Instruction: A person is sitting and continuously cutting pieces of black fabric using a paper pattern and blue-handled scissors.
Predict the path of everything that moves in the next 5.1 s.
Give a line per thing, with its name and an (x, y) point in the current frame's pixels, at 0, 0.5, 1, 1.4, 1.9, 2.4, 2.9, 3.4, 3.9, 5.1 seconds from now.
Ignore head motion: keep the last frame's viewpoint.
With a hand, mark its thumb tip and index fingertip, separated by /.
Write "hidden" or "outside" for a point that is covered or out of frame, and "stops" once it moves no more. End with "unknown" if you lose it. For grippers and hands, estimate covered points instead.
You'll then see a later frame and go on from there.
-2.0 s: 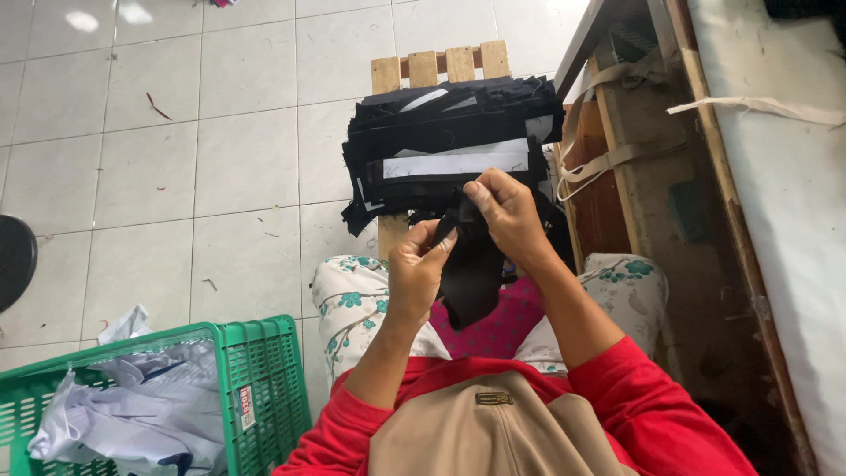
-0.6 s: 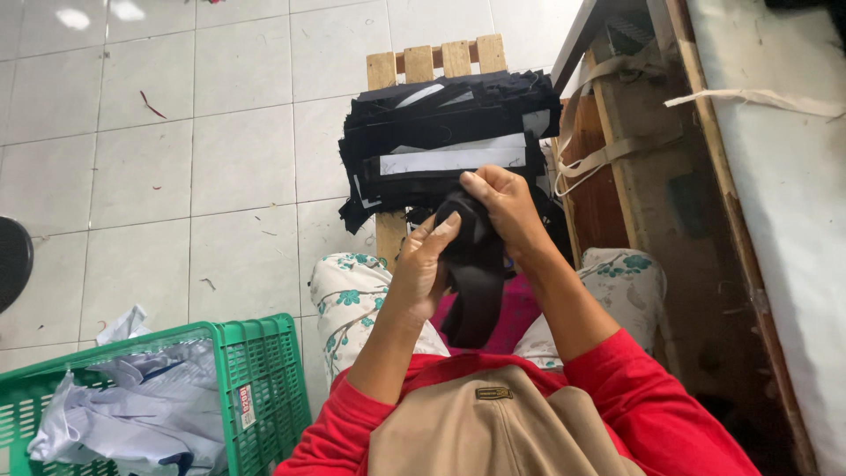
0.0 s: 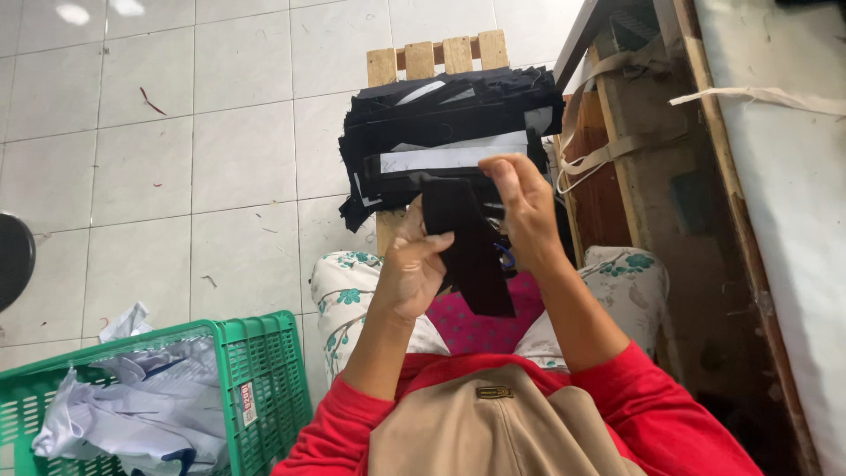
plain black fabric cuff: (465, 243) (462, 228) (468, 252) (432, 235) (472, 209) (472, 202) (457, 206) (531, 134) outside hidden
left hand: (452, 234)/(443, 191) (458, 222)/(456, 207) (465, 209)/(457, 216) (304, 184)/(312, 193) (370, 199)/(361, 180) (355, 194)/(353, 191) (317, 207)/(303, 216) (337, 217)/(332, 187) (349, 215)/(348, 198) (379, 244)/(384, 228)
right hand: (500, 160)/(481, 159) (482, 208)/(472, 204) (470, 222)/(462, 232) (525, 227)/(522, 226) (597, 159)/(591, 152) (594, 171)/(592, 150) (591, 189)/(591, 196) (679, 137)/(675, 131) outside (532, 164)/(534, 167)

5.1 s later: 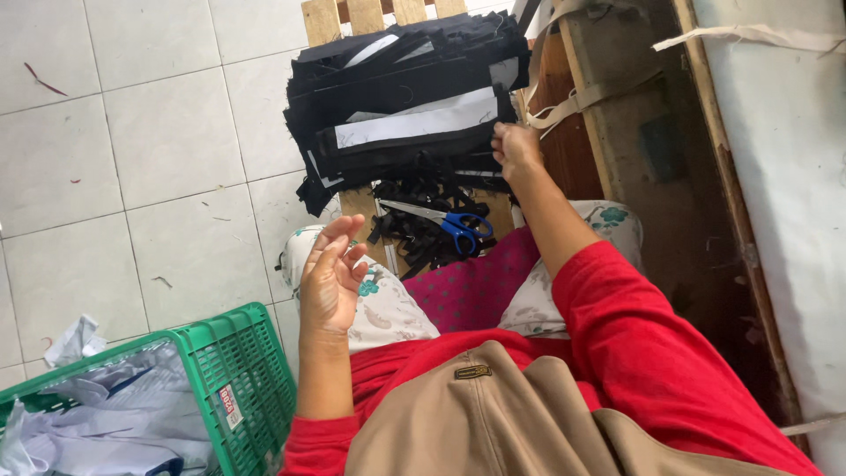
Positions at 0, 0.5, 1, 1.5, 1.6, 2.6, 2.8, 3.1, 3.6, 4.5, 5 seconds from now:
black fabric piece with white strip: (418, 127) (433, 178) (362, 190) (343, 194) (340, 197) (329, 186) (340, 186) (346, 186) (349, 188) (367, 209) (376, 216)
blue-handled scissors: (444, 221) (444, 221) (443, 218) (443, 221) (439, 221) (434, 256) (435, 248) (439, 249) (445, 250) (458, 264) (459, 263)
left hand: (344, 241)/(347, 222) (384, 207)/(415, 183) (380, 212)/(375, 201) (360, 224)/(364, 227) (359, 218)/(368, 220) (380, 188)/(376, 184) (392, 193)/(384, 188) (400, 200)/(390, 194) (399, 180)/(387, 172) (431, 219)/(416, 210) (434, 227)/(415, 216)
right hand: (496, 126)/(498, 129) (490, 210)/(482, 205) (461, 238)/(461, 220) (463, 236)/(464, 229) (454, 239)/(453, 235) (446, 304)/(435, 294) (444, 300)/(435, 290) (446, 301)/(439, 289) (441, 289)/(446, 292) (451, 302)/(458, 310) (450, 303)/(457, 310)

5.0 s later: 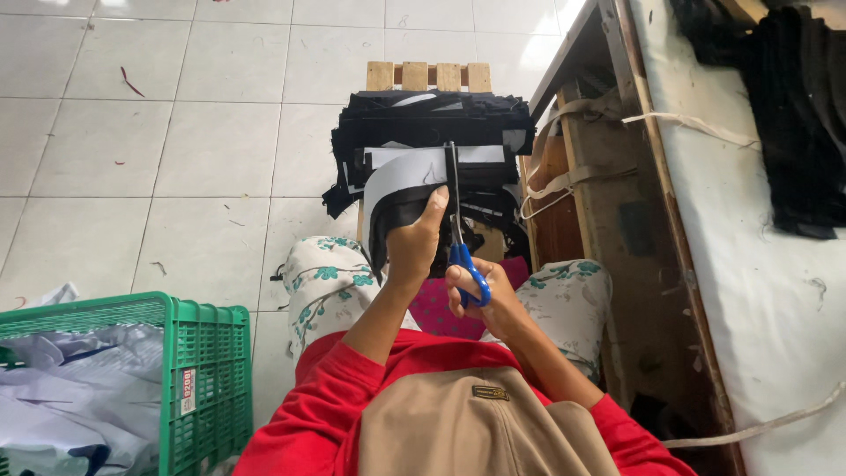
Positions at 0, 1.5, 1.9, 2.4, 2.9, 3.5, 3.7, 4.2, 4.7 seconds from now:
black fabric piece with white strip: (399, 188) (390, 182) (409, 182) (454, 232) (444, 207) (379, 177) (385, 176) (389, 179) (394, 188)
blue-handled scissors: (457, 238) (488, 232) (478, 228) (523, 172) (540, 162) (459, 236) (450, 241) stops
left hand: (445, 192)/(432, 185) (351, 127)/(339, 134) (424, 143)/(420, 156) (446, 192)/(446, 194) (444, 212)/(467, 212) (414, 166)/(415, 169) (421, 170)/(413, 170) (429, 176)/(416, 168) (430, 187)/(420, 180)
right hand: (443, 267)/(447, 282) (464, 263)/(472, 270) (471, 263)/(471, 266) (485, 205)/(494, 203) (486, 194)/(497, 197) (454, 275)/(446, 273) (445, 278)/(441, 281) (442, 268)/(446, 280) (437, 267)/(444, 281)

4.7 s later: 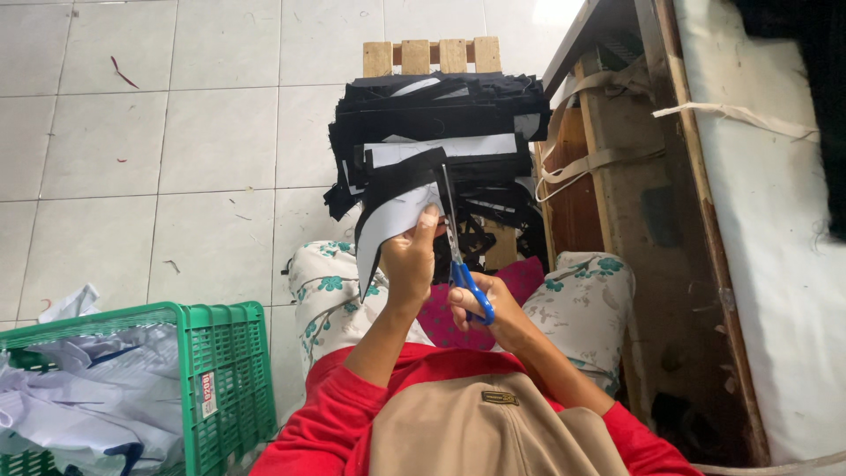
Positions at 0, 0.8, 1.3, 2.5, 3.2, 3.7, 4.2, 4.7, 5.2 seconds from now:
black fabric piece with white strip: (393, 209) (405, 214) (412, 218) (402, 222) (410, 215) (442, 229) (465, 224) (463, 227) (462, 264)
blue-handled scissors: (457, 255) (464, 256) (470, 250) (466, 239) (449, 234) (469, 237) hidden hidden hidden
left hand: (432, 207)/(421, 197) (450, 221)/(431, 200) (458, 228)/(446, 210) (444, 233)/(438, 223) (403, 211)/(404, 191) (432, 196)/(435, 185) (425, 197)/(421, 195) (473, 219)/(465, 214) (473, 250)/(468, 246)
right hand: (442, 292)/(451, 304) (445, 285)/(454, 304) (455, 279)/(458, 299) (447, 268)/(459, 287) (459, 269)/(467, 255) (475, 248)/(472, 239) (478, 213)/(477, 213) (473, 227)/(471, 229) (467, 223)/(455, 225)

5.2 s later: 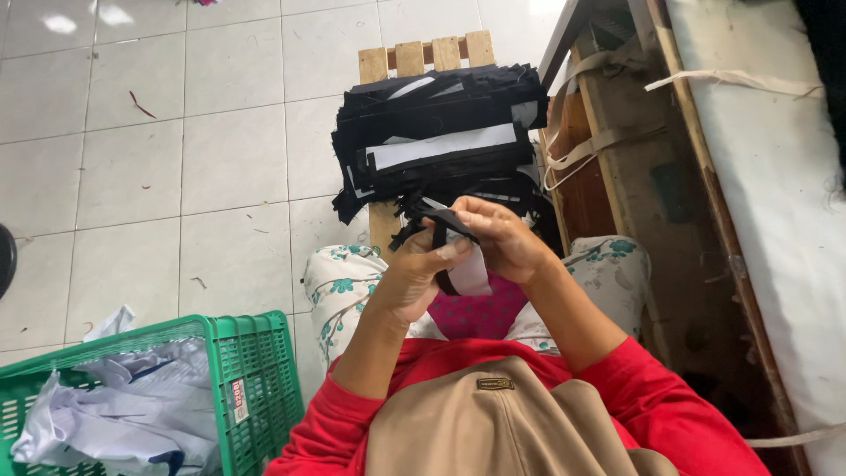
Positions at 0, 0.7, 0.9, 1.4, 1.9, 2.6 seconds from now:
black fabric piece with white strip: (459, 255) (440, 224) (444, 224) (468, 227) (447, 229) (464, 194)
left hand: (466, 241)/(462, 237) (427, 223)/(432, 200) (429, 225)/(430, 202) (466, 228)/(454, 210) (424, 212)/(419, 184) (448, 240)/(458, 203)
right hand: (460, 215)/(449, 218) (437, 243)/(443, 242) (451, 231)/(456, 228) (475, 201)/(469, 199) (465, 248)/(455, 245) (491, 207)/(489, 174)

